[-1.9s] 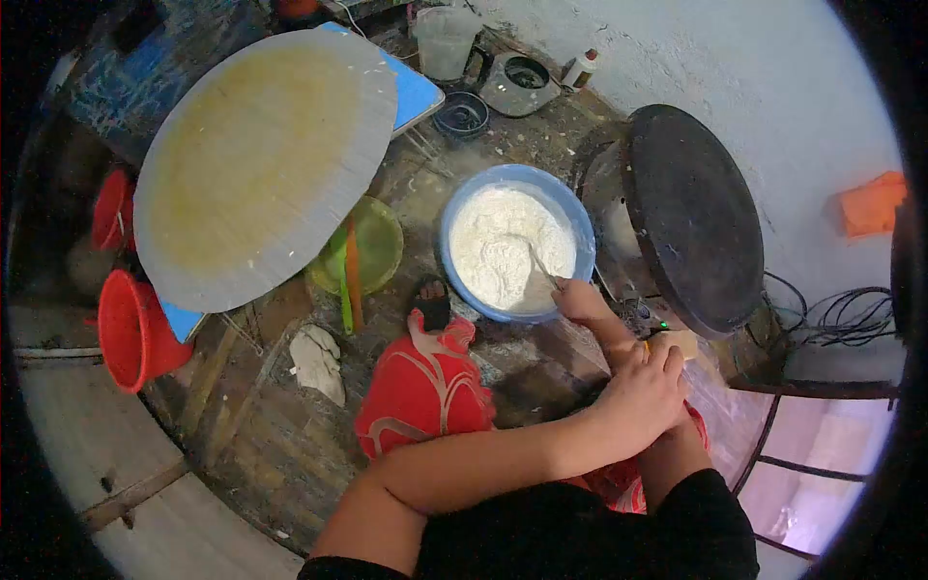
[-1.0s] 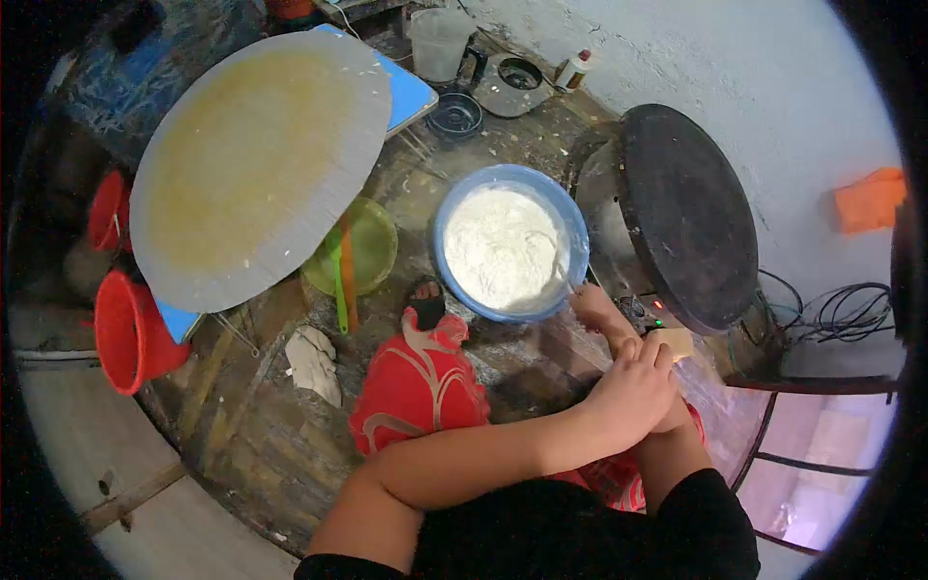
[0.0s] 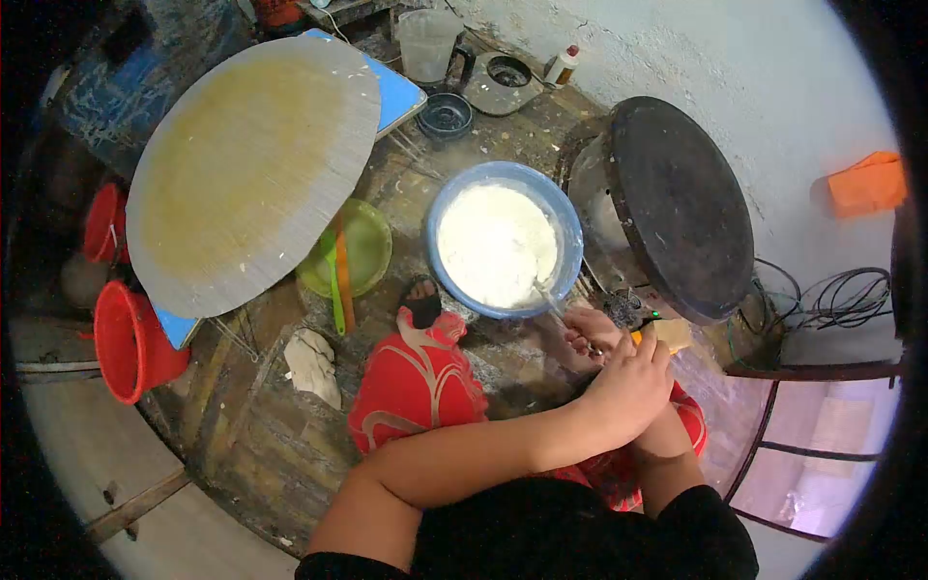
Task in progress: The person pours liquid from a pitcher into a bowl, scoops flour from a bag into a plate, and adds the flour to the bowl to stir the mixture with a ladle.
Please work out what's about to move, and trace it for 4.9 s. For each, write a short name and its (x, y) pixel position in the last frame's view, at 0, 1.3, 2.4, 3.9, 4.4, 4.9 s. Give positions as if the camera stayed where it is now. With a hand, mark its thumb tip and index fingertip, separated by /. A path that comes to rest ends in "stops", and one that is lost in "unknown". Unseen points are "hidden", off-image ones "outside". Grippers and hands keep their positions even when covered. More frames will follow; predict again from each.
metal ladle: (547, 297) (554, 275) (545, 288) (538, 297) (557, 240) (552, 280)
right hand: (567, 317)/(562, 320) (574, 318)/(575, 301) (565, 321)/(561, 317) (564, 327)/(556, 317) (584, 292)/(575, 267) (577, 318)/(570, 303)

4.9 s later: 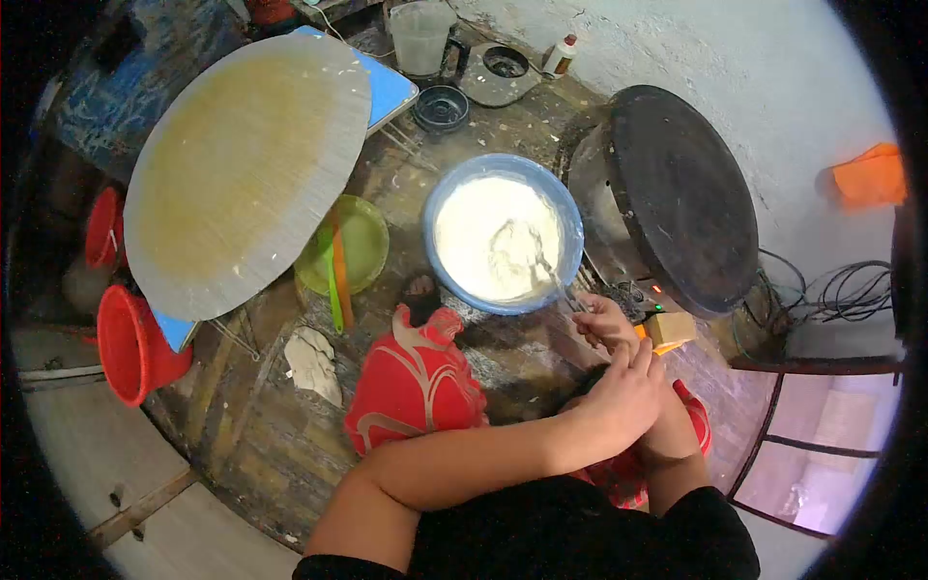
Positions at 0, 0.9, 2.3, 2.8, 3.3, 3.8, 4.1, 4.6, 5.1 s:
metal ladle: (551, 274) (542, 275) (516, 279) (505, 278) (518, 220) (510, 264) (523, 284) (524, 243) (495, 240)
left hand: (644, 402)/(650, 375) (641, 407)/(645, 377) (650, 395)/(651, 363) (649, 404)/(652, 372) (647, 383)/(644, 350) (652, 389)/(651, 358) (649, 393)/(650, 361) (645, 390)/(645, 358) (649, 377)/(647, 346)
right hand: (576, 313)/(570, 298) (571, 330)/(566, 301) (538, 317)/(537, 297) (531, 321)/(528, 297) (533, 264)/(537, 243) (536, 306)/(532, 283) (557, 333)/(552, 311) (544, 294)/(546, 269) (515, 277)/(515, 257)

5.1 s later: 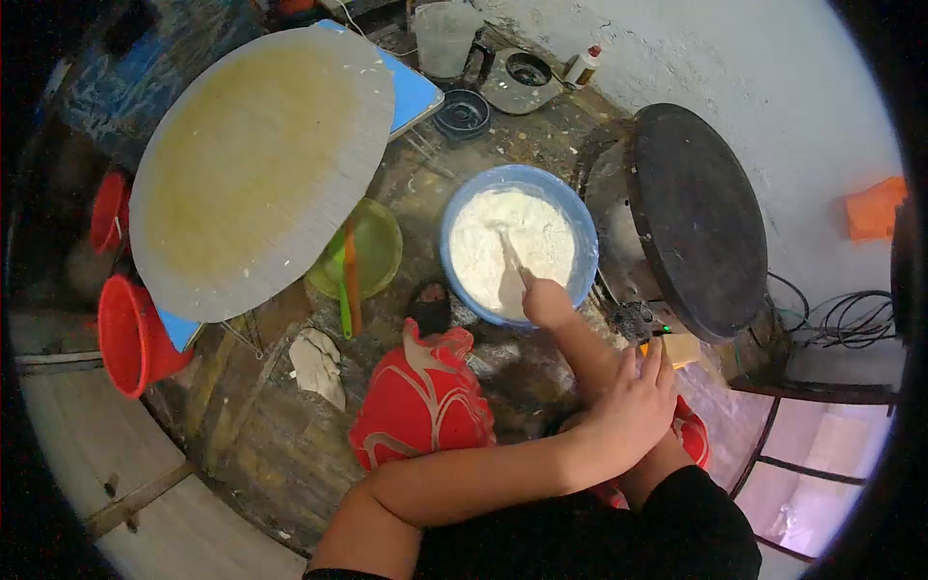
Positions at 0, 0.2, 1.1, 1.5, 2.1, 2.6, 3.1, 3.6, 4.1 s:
metal ladle: (512, 254) (529, 295) (532, 234) (515, 285) (520, 289) (522, 256) (543, 303) (519, 251) (556, 267)
left hand: (660, 407)/(660, 377) (660, 418)/(662, 386) (657, 411)/(659, 380) (660, 415)/(662, 383) (656, 419)/(659, 386) (656, 411)/(657, 378) (651, 428)/(656, 395) (651, 420)/(655, 388) (654, 414)/(654, 388)
right hand: (530, 293)/(530, 272) (555, 328)/(549, 309) (539, 271)/(545, 259) (542, 323)/(538, 302) (547, 328)/(543, 308) (541, 293)/(540, 275) (571, 345)/(571, 327) (552, 296)/(545, 271) (571, 295)/(569, 281)

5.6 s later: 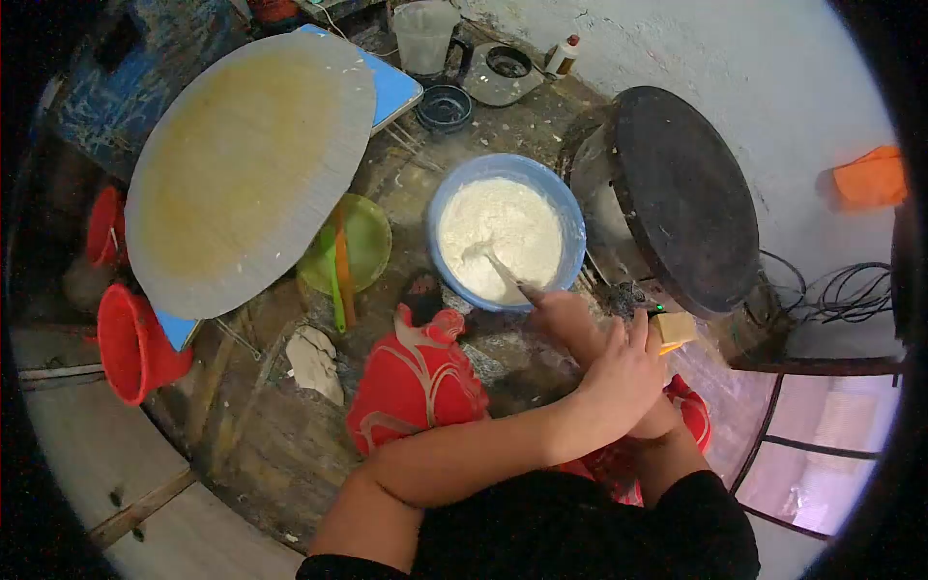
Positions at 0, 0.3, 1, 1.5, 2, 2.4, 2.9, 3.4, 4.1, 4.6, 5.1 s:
metal ladle: (503, 271) (528, 287) (515, 281) (518, 280) (517, 273) (486, 263) (534, 289) (535, 294) (527, 273) (502, 236) (512, 280)
left hand: (647, 376)/(649, 346) (645, 388)/(650, 353) (645, 391)/(647, 362) (645, 391)/(647, 364) (644, 393)/(644, 365) (646, 388)/(645, 361) (638, 394)/(641, 364) (640, 399)/(641, 374) (663, 401)/(672, 366) (673, 369)/(680, 333) (670, 389)/(672, 361)
right hand: (538, 310)/(532, 288) (555, 327)/(556, 306) (542, 320)/(536, 298) (539, 321)/(539, 305) (537, 315)/(537, 295) (517, 305)/(514, 286) (569, 329)/(568, 316) (565, 325)/(562, 313) (549, 316)/(550, 297) (517, 270)/(515, 250) (544, 314)/(538, 294)

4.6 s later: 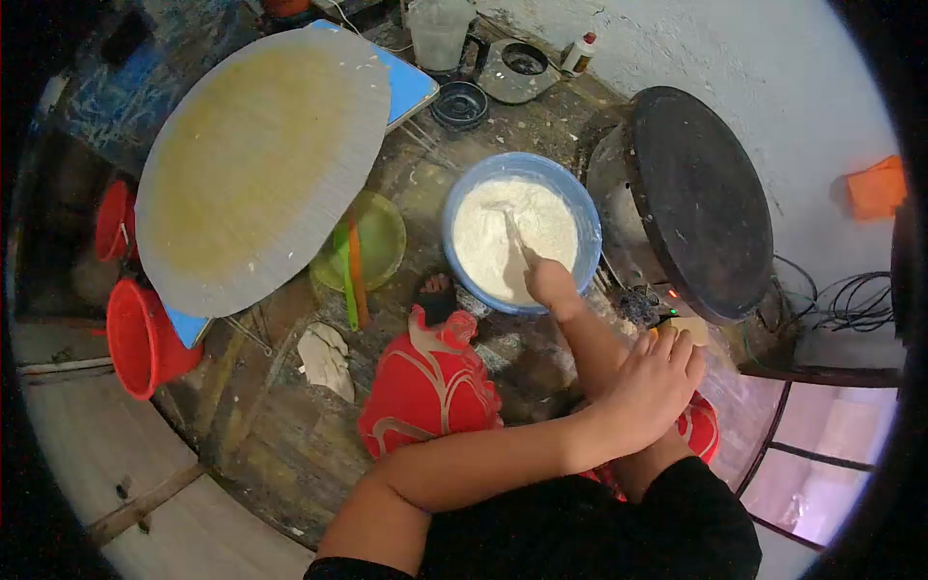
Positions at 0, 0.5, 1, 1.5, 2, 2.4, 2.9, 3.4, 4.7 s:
metal ladle: (518, 236) (527, 282) (529, 281) (504, 254) (532, 289) (540, 291) (539, 290) (576, 258) (537, 262)
left hand: (686, 379)/(695, 343) (683, 399)/(686, 371) (677, 403)/(681, 377) (681, 399)/(681, 376) (671, 408)/(673, 384) (675, 414)/(681, 386) (674, 417)/(685, 386) (672, 421)/(677, 392) (672, 423)/(674, 399)
right hand: (533, 272)/(531, 251) (558, 317)/(553, 297) (555, 322)/(554, 302) (537, 296)/(535, 275) (565, 326)/(560, 304) (573, 327)/(566, 306) (564, 327)/(562, 312) (582, 294)/(586, 279) (555, 299)/(558, 281)

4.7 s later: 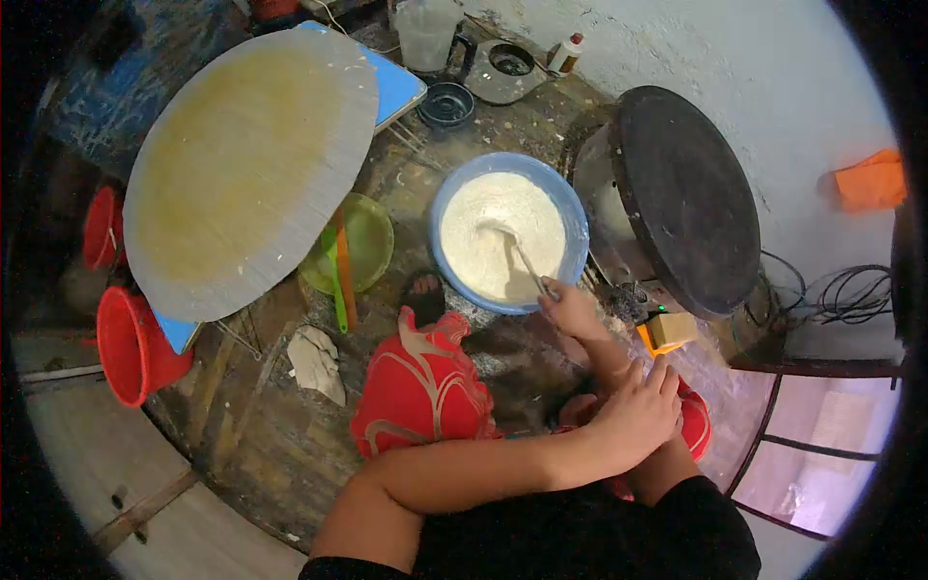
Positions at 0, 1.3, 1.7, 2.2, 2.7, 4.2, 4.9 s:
metal ladle: (525, 261) (515, 282) (526, 233) (529, 274) (534, 277) (549, 267) (530, 294)
left hand: (665, 417)/(665, 393) (667, 414)/(670, 384) (671, 405)/(672, 377) (667, 407)/(670, 373) unknown
right hand: (544, 298)/(546, 279) (539, 318)/(540, 303) (535, 270)/(540, 251) (570, 316)/(562, 295) (559, 319)/(558, 300) (577, 298)/(568, 294) (559, 313)/(561, 322)

